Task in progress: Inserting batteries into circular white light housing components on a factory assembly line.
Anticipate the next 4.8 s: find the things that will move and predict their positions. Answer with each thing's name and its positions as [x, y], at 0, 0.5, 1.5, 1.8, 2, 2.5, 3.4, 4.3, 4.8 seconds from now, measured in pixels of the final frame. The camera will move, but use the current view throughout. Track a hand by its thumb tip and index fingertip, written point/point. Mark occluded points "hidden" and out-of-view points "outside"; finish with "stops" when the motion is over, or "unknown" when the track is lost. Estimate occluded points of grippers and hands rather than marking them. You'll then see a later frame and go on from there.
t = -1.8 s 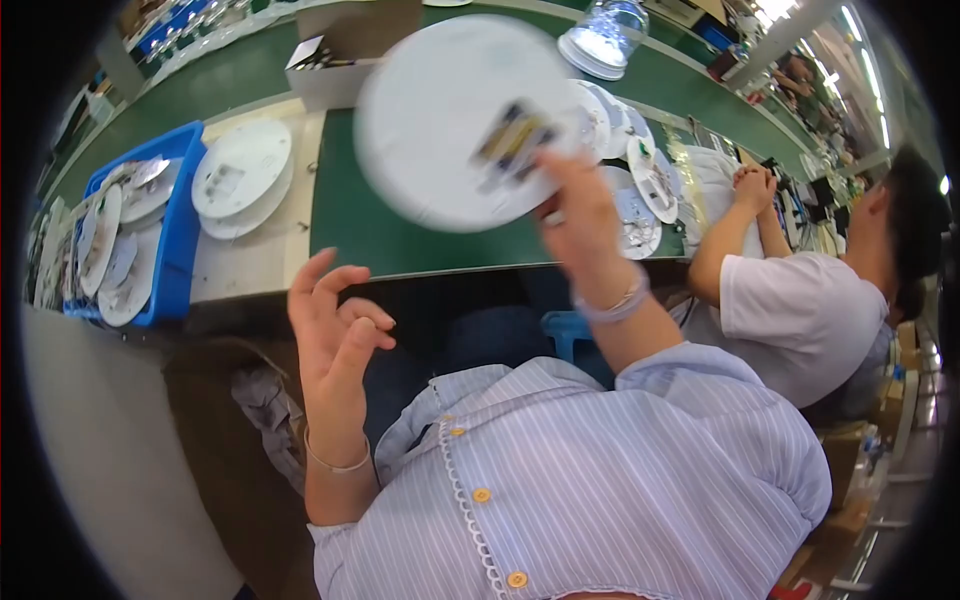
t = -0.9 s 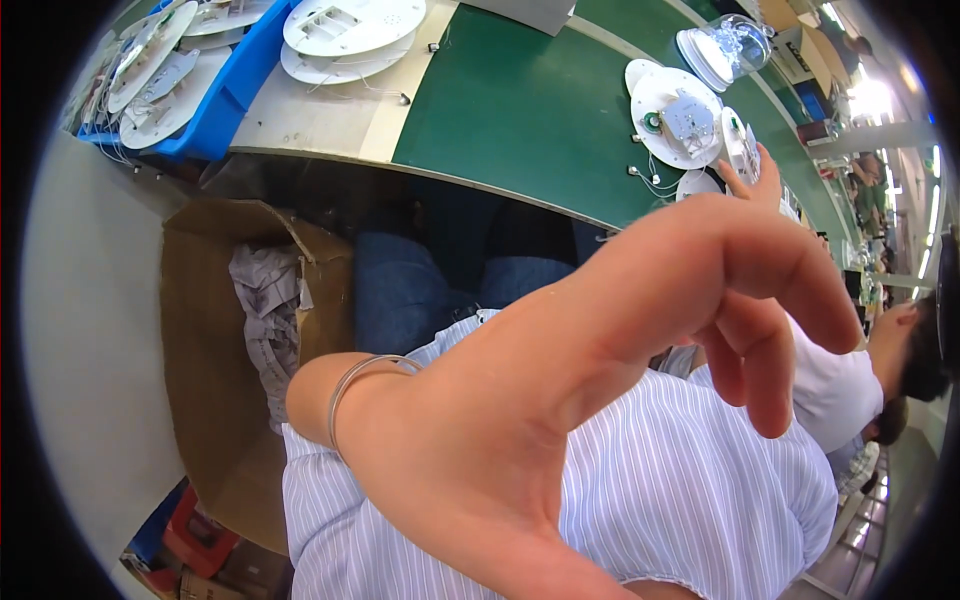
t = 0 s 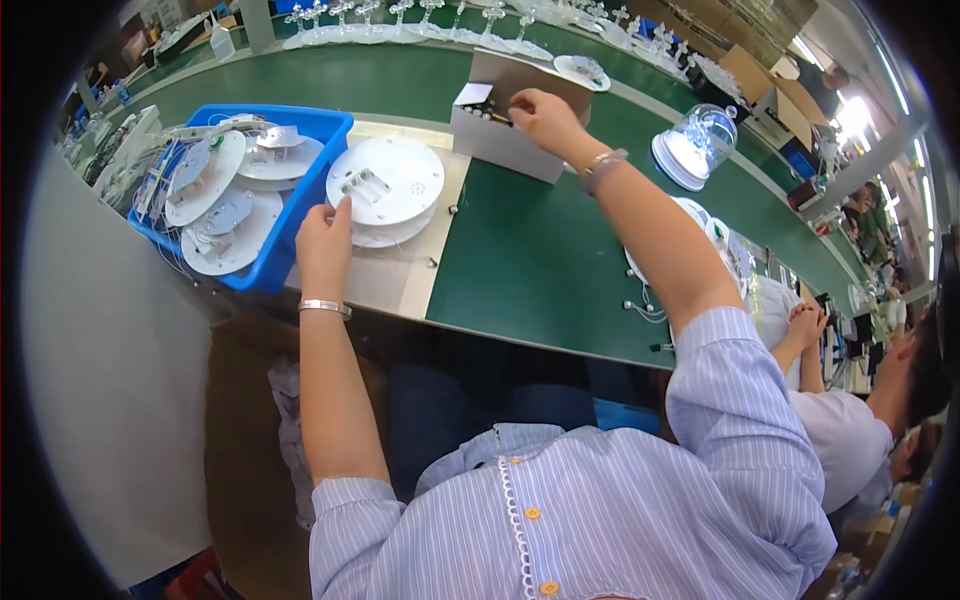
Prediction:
round white light housing: [386, 180] [460, 242] [498, 281] [505, 284] stops
pair of gold and blue batteries: hidden hidden [586, 193] [562, 241] [521, 282] [514, 293] stops
left hand: [346, 202]/[332, 211] [409, 280]/[410, 277] [481, 320]/[486, 312] [496, 326]/[502, 323] [499, 326]/[511, 335] [466, 281]/[468, 286] [465, 281]/[472, 287] [474, 278]/[477, 286] [496, 288]/[476, 283]
right hand: [513, 114]/[513, 105] [494, 119]/[489, 101] [580, 177]/[579, 193] [549, 205]/[542, 222] [512, 295]/[513, 278] [528, 296]/[530, 288] [506, 266]/[521, 247] [524, 295]/[523, 263] [544, 296]/[557, 268]

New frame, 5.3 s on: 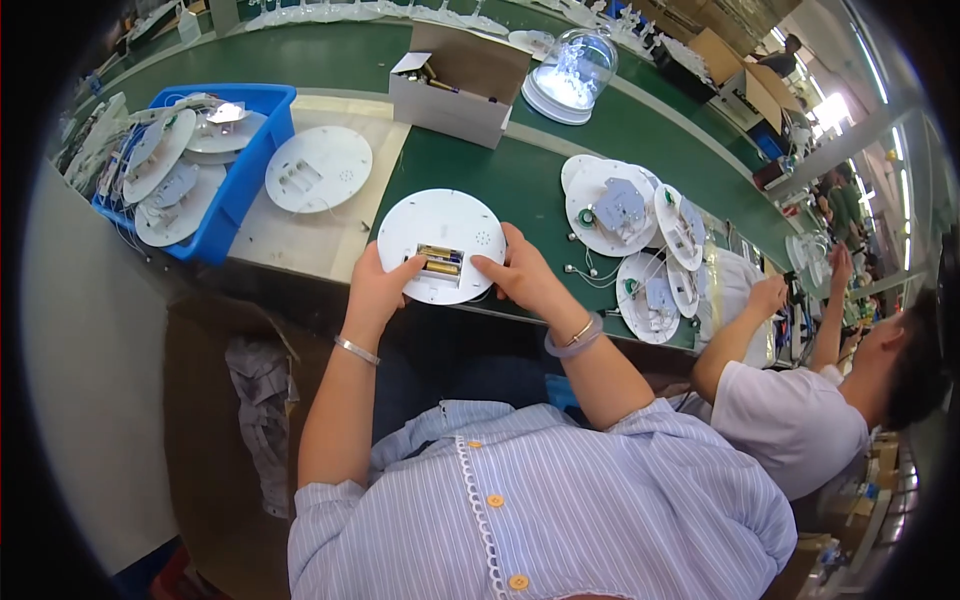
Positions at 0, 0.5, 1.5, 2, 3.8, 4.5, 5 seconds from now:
round white light housing: [441, 246] [443, 248] [446, 248] [441, 252] [129, 396] [242, 463] [226, 468]
pair of gold and blue batteries: [441, 261] [443, 263] [448, 263] [448, 265] [158, 427] hidden hidden
gold and blue battery: hidden hidden [456, 242] [468, 280] [210, 423] hidden hidden
left hand: [421, 256]/[406, 247] [424, 259]/[410, 253] [400, 253]/[413, 254] [406, 275]/[417, 269] [207, 469]/[189, 452] [230, 460]/[208, 423] [210, 470]/[190, 429]
right hand: [478, 258]/[499, 227] [453, 84]/[453, 82] [470, 247]/[468, 230] [487, 287]/[482, 271] [480, 352]/[477, 369] [437, 416]/[409, 414] [429, 405]/[405, 405]

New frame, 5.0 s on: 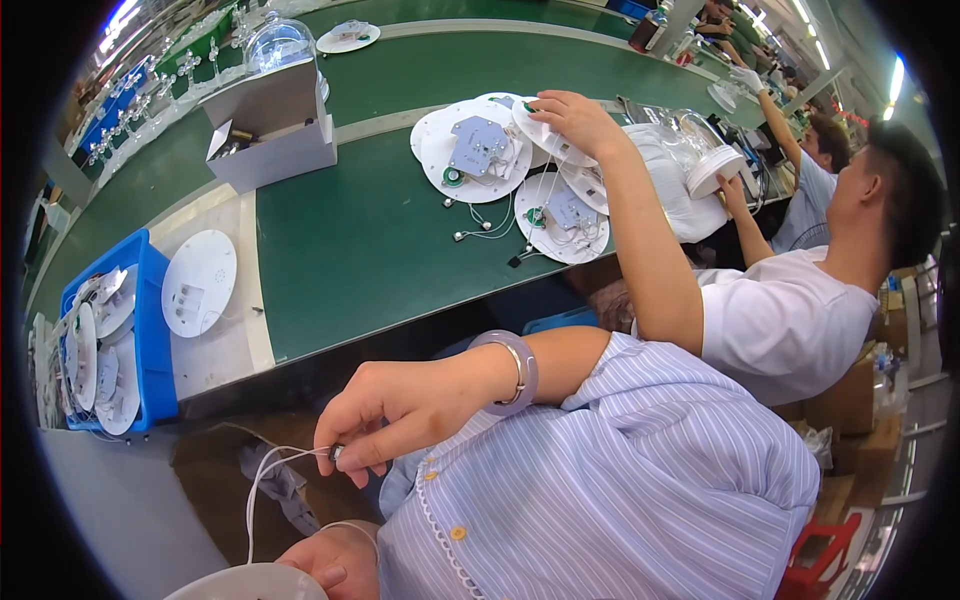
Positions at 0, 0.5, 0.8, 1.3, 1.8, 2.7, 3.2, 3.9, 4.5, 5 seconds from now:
round white light housing: [247, 585] [204, 379] [280, 298] [528, 80] [553, 72] [560, 127] stops
round white light housing: [198, 282] [198, 282] [198, 282] [198, 282] [198, 282] [198, 282] [198, 282] [198, 282] [198, 282] [252, 273]
round white light housing: [475, 151] [475, 151] [475, 151] [475, 151] [475, 151] [475, 151] [475, 151] [451, 155] [420, 146] [417, 152]
pair of gold and blue batteries: hidden [246, 416] [309, 320] [447, 173] [550, 92] hidden hidden hidden hidden hidden
gold and blue battery: hidden [291, 426] [338, 335] [461, 196] [551, 114] hidden hidden hidden hidden hidden
left hand: [248, 588]/[218, 565] [246, 504]/[201, 462] [280, 396]/[273, 369] [320, 374]/[272, 332] [317, 376]/[269, 333] unknown
right hand: [349, 467]/[338, 471] [348, 401]/[265, 307] [344, 284]/[329, 259] [548, 112]/[543, 87] [581, 102]/[583, 90] [532, 167]/[548, 130] [512, 156]/[523, 121] [463, 168]/[445, 145] [379, 153]/[374, 123] [261, 144]/[251, 129]

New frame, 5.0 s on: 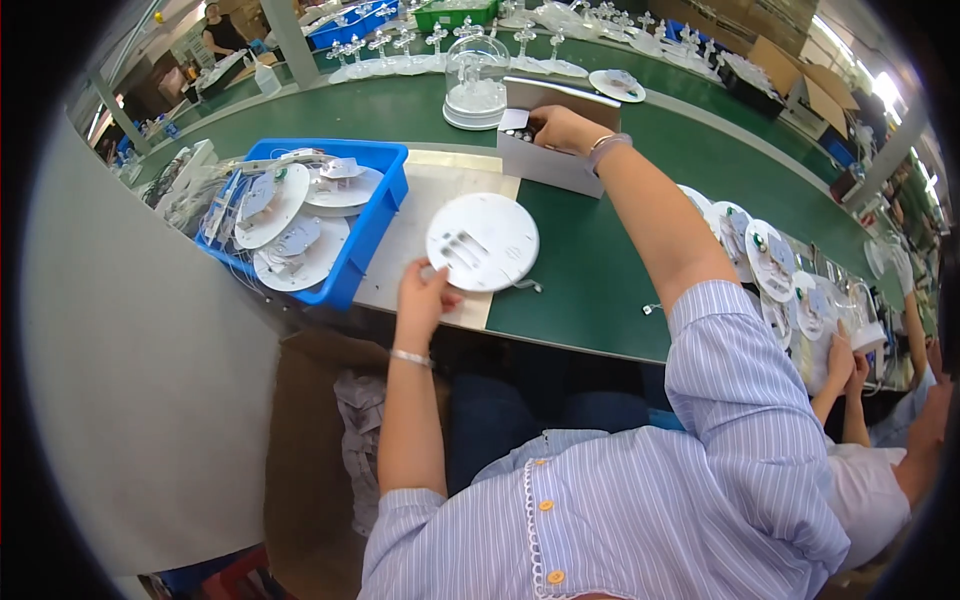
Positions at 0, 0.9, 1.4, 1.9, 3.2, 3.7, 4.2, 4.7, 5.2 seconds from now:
round white light housing: [482, 242] [520, 277] [533, 292] [535, 279] [521, 269] [519, 264] [508, 307] [480, 285] [486, 286]
gold and blue battery: hidden [539, 114] [546, 249] [549, 298] [527, 286] [525, 282] [513, 317] [495, 285] [508, 284]
gold and blue battery: hidden hidden hidden hidden hidden hidden hidden [543, 119] [526, 295]
left hand: [446, 268]/[437, 262] [498, 313]/[493, 298] [492, 300]/[490, 297] [507, 311]/[514, 299] [502, 321]/[498, 303] [502, 319]/[500, 298] [472, 341]/[494, 335] [492, 327]/[495, 313] [516, 325]/[519, 310]
right hand: [534, 142]/[526, 123] [537, 121]/[539, 113] [556, 265]/[548, 251] [558, 305]/[559, 288] [544, 279]/[552, 223] [541, 270]/[553, 221] [554, 133]/[545, 123] [543, 116]/[543, 103] [531, 311]/[541, 303]

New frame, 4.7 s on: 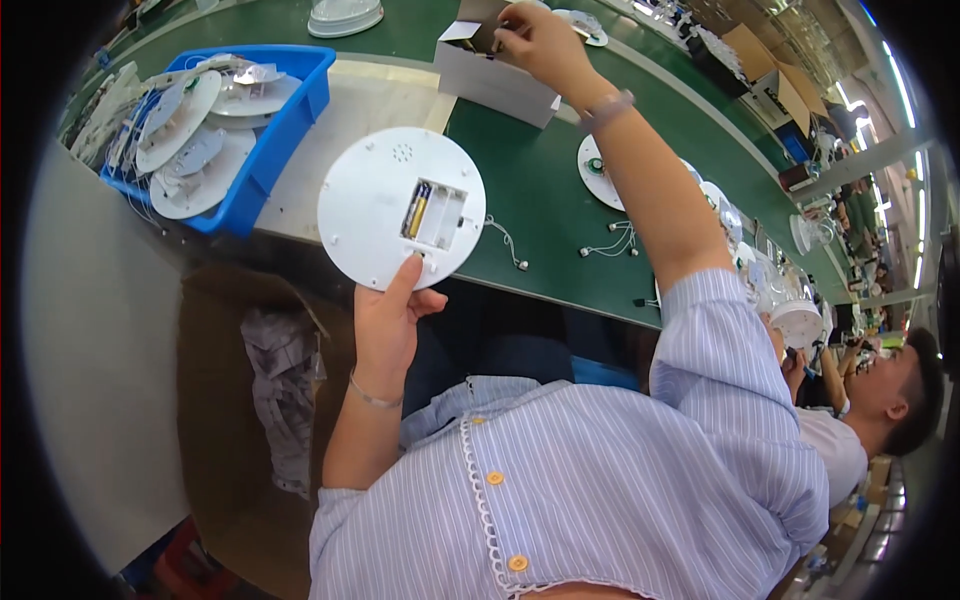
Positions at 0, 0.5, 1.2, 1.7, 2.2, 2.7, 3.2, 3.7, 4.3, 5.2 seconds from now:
round white light housing: [401, 208] [407, 209] [400, 216] [400, 214] [405, 208] [361, 212] [362, 199] [361, 211] [376, 210] [383, 211]
gold and blue battery: [417, 210] [433, 209] [420, 214] [423, 211] [433, 207] [382, 213] [383, 200] [382, 209] [402, 207] [410, 217]
gold and blue battery: [499, 39] [454, 222] [439, 214] [443, 209] [449, 203] [402, 214] [404, 199] [402, 208] [420, 207] [429, 221]
gold and blue battery: hidden hidden hidden hidden hidden hidden hidden [478, 43] [472, 195] [447, 230]
left hand: [411, 259]/[415, 243] [439, 258]/[443, 241] [428, 262]/[433, 244] [436, 267]/[443, 249] [446, 269]/[446, 248] [384, 275]/[383, 249] [387, 260]/[391, 241] [384, 264]/[390, 246] [406, 260]/[410, 245] [402, 280]/[404, 254]
right hand: [501, 35]/[504, 23] [458, 242]/[471, 233] [437, 246]/[444, 200] [448, 233]/[456, 200] [458, 223]/[469, 193] [502, 54]/[491, 47] [488, 62]/[487, 59] [487, 55]/[484, 45] [478, 194]/[467, 164] [449, 197]/[439, 165]

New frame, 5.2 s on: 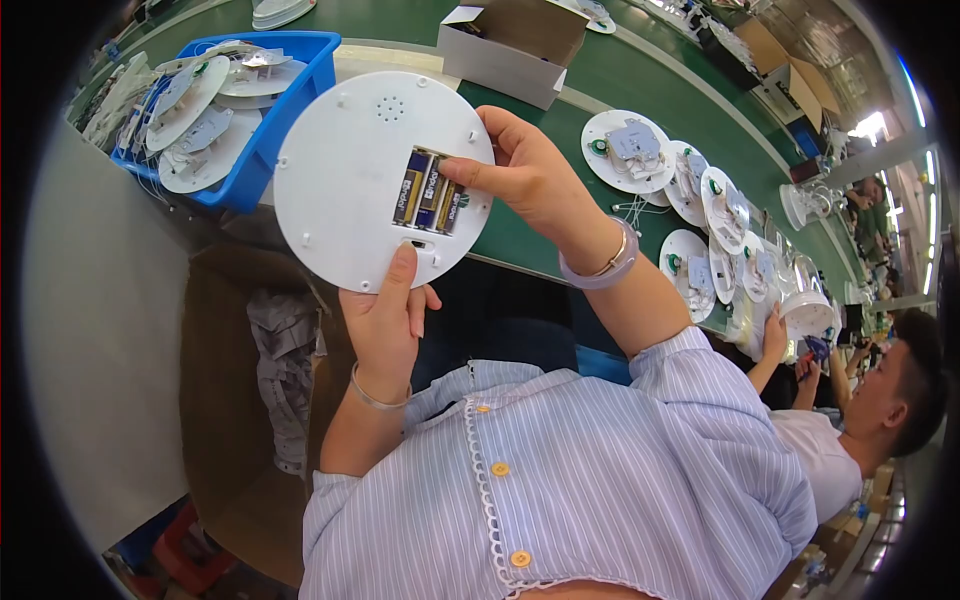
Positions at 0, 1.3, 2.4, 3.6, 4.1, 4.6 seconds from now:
round white light housing: [384, 181] hidden hidden [641, 242] [389, 291] [389, 291]
large brown cardboard box: [255, 397] [255, 397] [255, 397] [255, 397] [255, 397] [272, 416]
left hand: [402, 251]/[405, 225] [270, 598]/outside outside [613, 266]/[633, 256] [358, 347]/[335, 316] [330, 421]/[318, 410]
right hand: [450, 167]/[442, 137] [402, 385]/[378, 381] [399, 442]/[334, 383] [554, 61]/[550, 52] [418, 228]/[480, 467] [415, 201]/[462, 401]

